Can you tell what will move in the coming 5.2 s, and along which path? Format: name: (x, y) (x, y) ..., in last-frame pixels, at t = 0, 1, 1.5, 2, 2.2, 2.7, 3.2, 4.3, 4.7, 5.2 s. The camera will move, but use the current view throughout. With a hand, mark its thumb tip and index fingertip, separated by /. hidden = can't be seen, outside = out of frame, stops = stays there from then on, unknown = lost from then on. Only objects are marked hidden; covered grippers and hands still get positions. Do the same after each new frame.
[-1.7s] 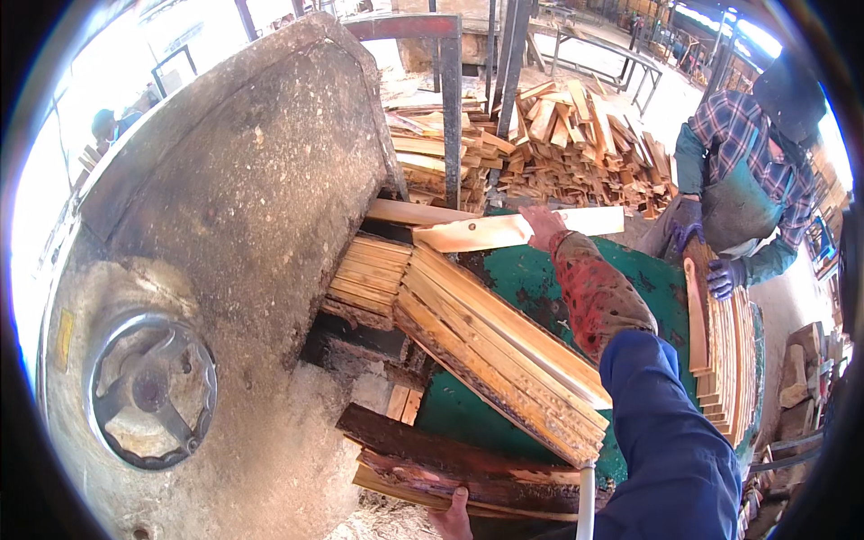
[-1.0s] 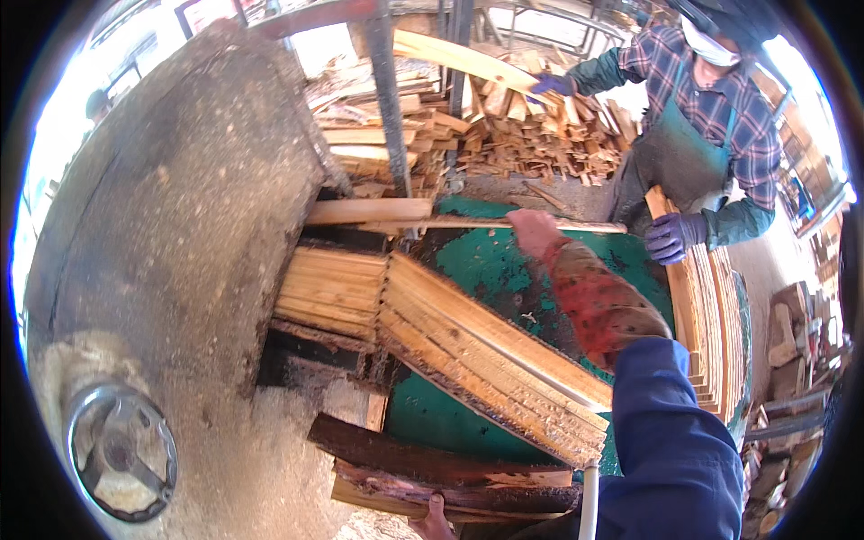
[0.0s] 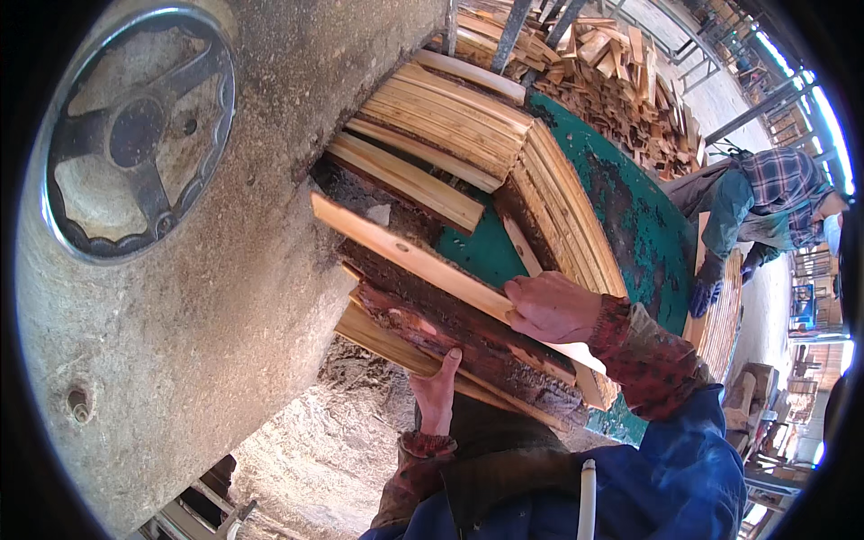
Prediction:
bundle of bark-covered wood slabs: (452, 351) (444, 344) (448, 339) (436, 339) (439, 332) (439, 335) (439, 334) (415, 325) (420, 322) (440, 332)
knotted slab with reddish bark: (452, 281) (443, 327) (450, 323) (434, 321) (429, 311) (440, 319) (439, 321) (403, 296) (407, 292) (439, 312)
narrow pale wood slab: (405, 182) (405, 182) (405, 182) (419, 205) (422, 193) (471, 257) (477, 284) (429, 249) (410, 235) (472, 270)
dark rough bark slab: hidden hidden hidden hidden hidden hidden hidden (377, 156) (371, 155) (420, 190)
left hand: (457, 351)/(431, 336) (447, 353)/(422, 339) (446, 350)/(426, 339) (443, 350)/(418, 334) (448, 345)/(422, 330) (439, 344)/(416, 331) (435, 345)/(414, 335) (449, 345)/(430, 331) stops
right hand: (509, 317)/(523, 303) (534, 341)/(532, 323) (582, 341)/(572, 332) (503, 271)/(505, 245) (442, 243)/(440, 198) (527, 317)/(517, 284) (527, 325)/(522, 301) (405, 194)/(424, 165) (368, 172)/(372, 146) (472, 230)/(475, 209)

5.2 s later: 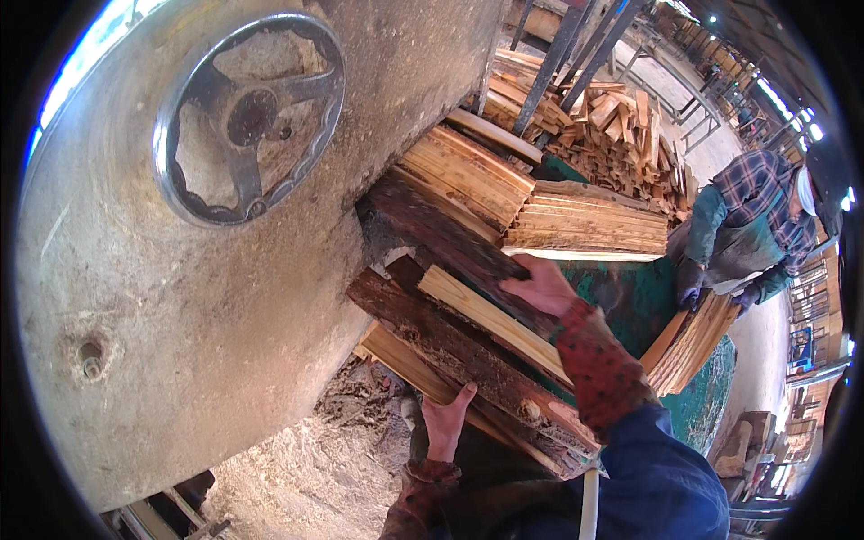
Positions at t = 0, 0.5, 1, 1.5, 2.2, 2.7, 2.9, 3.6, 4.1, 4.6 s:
bundle of bark-covered wood slabs: (466, 378) (486, 368) (493, 360) (503, 375) (511, 400) (486, 430) (499, 440) (637, 533) (652, 536) outside
knotted slab with reddish bark: (466, 359) (482, 355) (491, 349) (501, 371) (505, 397) (480, 427) (485, 441) (635, 532) (653, 532) outside
narrow pale wood slab: (497, 324) (516, 315) (519, 304) (529, 316) hidden hidden hidden hidden hidden hidden
dark rough bark slab: (459, 246) (501, 330) (507, 321) (515, 330) (537, 360) (517, 393) (519, 410) (651, 518) (662, 530) outside
left hand: (472, 384)/(448, 370) (480, 375)/(458, 361) (487, 388)/(463, 374) (494, 399)/(485, 393) (503, 431)/(498, 410) (450, 443)/(462, 431) (459, 457)/(458, 440) outside/(610, 529) (635, 537)/(625, 533) outside
right hand: (504, 285)/(507, 266) (574, 378)/(578, 354) (543, 358)/(554, 324) (548, 369)/(561, 340) (544, 434)/(564, 404) (505, 473)/(526, 445) (513, 490)/(533, 460) outside outside outside

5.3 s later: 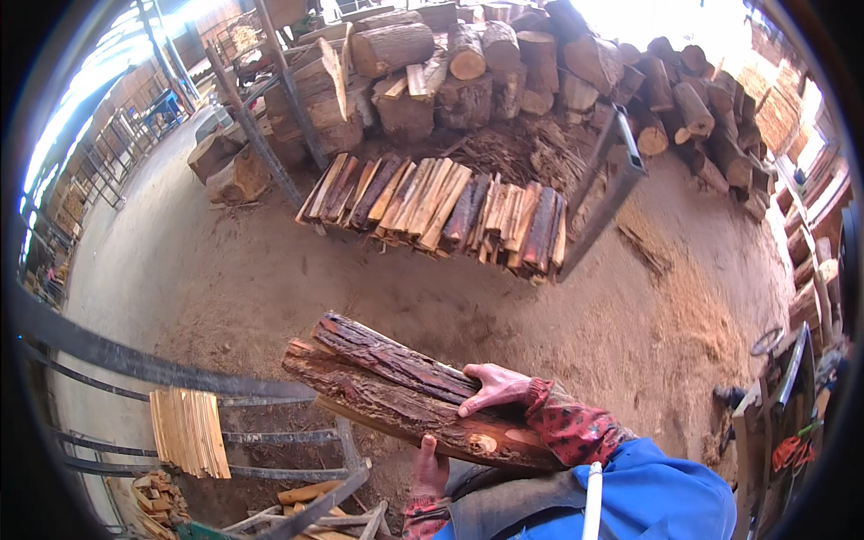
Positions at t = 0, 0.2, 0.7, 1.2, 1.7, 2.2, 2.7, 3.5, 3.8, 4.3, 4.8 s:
bundle of bark-covered wood slabs: (421, 402) (392, 344) (358, 235) (372, 184) (382, 185) (354, 176) (328, 170) (322, 175) stops
knotted slab with reddish bark: (416, 409) (386, 349) (349, 232) (371, 178) (379, 178) (354, 170) (322, 167) (316, 172) stops
dark rough bark slab: (409, 366) (392, 310) (360, 215) (380, 171) (397, 177) (374, 169) (335, 170) (335, 175) (335, 175) hidden hidden
left hand: (425, 436)/(431, 419) (407, 381)/(409, 369) (363, 252)/(369, 258) (376, 190)/(380, 206) (375, 181)/(378, 199) (351, 172)/(348, 187) (315, 179)/(305, 181) (302, 208)/(291, 210) (255, 158)/(246, 160) (258, 94)/(254, 92) (328, 113)/(326, 109)
right hand: (461, 414)/(463, 385) (434, 354)/(443, 333) (388, 236)/(400, 241) (396, 177)/(414, 195) (396, 192)/(409, 209) (364, 185)/(367, 196) (319, 188)/(333, 186) (336, 238)/(347, 247) (355, 226)/(366, 233) (382, 248)/(391, 260) (318, 315)/(313, 324)

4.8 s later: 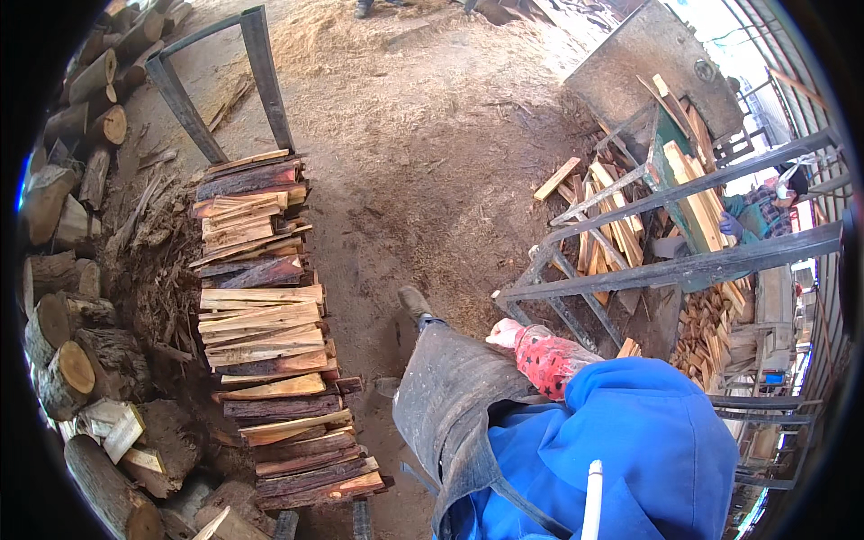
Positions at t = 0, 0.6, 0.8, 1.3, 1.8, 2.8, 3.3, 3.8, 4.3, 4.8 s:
left hand: (285, 518)/(279, 526) outside outside outside outside (349, 330)/(351, 339) (320, 275)/(321, 287) (343, 168)/(341, 178) (383, 132)/(378, 149) (418, 79)/(411, 90)
right hand: (484, 341)/(493, 340) (438, 320)/(441, 313) (467, 302)/(471, 298) (461, 289)/(463, 285) (436, 328)/(441, 322) (450, 278)/(457, 278) (457, 252)/(461, 258) (484, 203)/(483, 213) (514, 165)/(511, 174) (517, 165)/(512, 170)

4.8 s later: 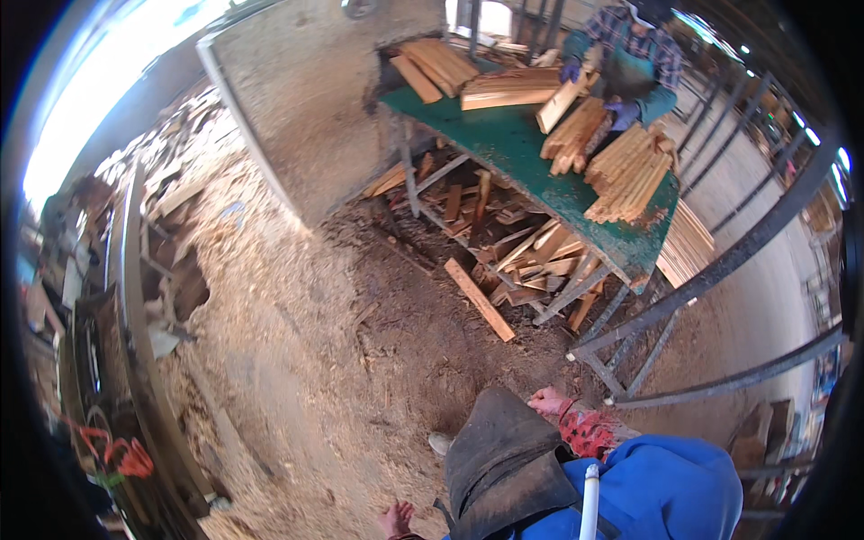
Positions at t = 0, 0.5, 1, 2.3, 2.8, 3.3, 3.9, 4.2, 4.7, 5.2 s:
long dark bark slab: hidden hidden hidden (494, 158) (362, 208) (348, 257) (340, 266) (340, 262) (347, 265) (336, 241)
dark bark slab with round knot: (412, 259) (412, 259) (412, 259) (412, 259) (412, 259) (412, 259) (412, 259) (399, 260) (387, 258) (341, 233)
left hand: (390, 499)/(395, 498) (370, 438)/(375, 443) (366, 391)/(367, 399) (314, 305)/(317, 313) (346, 228)/(358, 235) (348, 253)/(358, 260) (344, 263)/(349, 270) (344, 259)/(350, 266) (348, 263)/(354, 267) (331, 239)/(347, 244)
right hand: (527, 403)/(531, 408) (493, 346)/(496, 349) (449, 273)/(454, 275) (464, 175)/(469, 177) (370, 219)/(374, 228) (382, 266)/(386, 277) (414, 276)/(422, 261) (415, 281)/(420, 265) (392, 271)/(398, 269) (347, 256)/(361, 247)

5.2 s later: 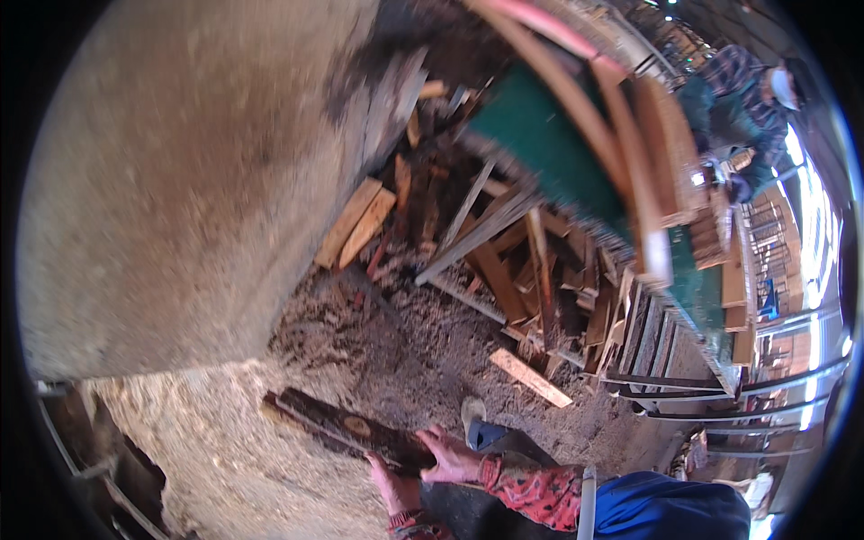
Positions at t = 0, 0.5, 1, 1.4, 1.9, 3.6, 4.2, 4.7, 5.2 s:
long dark bark slab: (371, 445) (371, 485) (399, 419) (461, 309) (436, 178) (486, 151) (483, 146) (441, 139) (454, 151)
dark bark slab with round knot: (378, 435) (379, 472) (403, 391) (466, 298) (453, 189) (499, 156) (500, 151) (458, 142) (471, 156)
board with red and dark patches: (635, 162) (635, 162) (635, 162) (635, 151) (671, 197) (674, 171) (675, 151) stops
smooth orange slab with bark back: (567, 92) (567, 92) (567, 92) (567, 92) (567, 92) (567, 92) (600, 149) (582, 140) (610, 165)
left hand: (367, 453)/(387, 434) (390, 479)/(390, 464) (434, 406)/(415, 388) (509, 316)/(470, 295) (498, 209)/(453, 190) (522, 154)/(491, 163) (521, 155)/(488, 147) (481, 151)/(457, 151) (491, 150)/(467, 153)
right hand: (422, 473)/(420, 431) (450, 529)/(441, 469) (589, 224)/(594, 192) (595, 197)/(603, 187) (655, 246)/(661, 221) (666, 274)/(656, 268) (617, 256)/(638, 222) (608, 247)/(601, 213) (646, 247)/(621, 250)

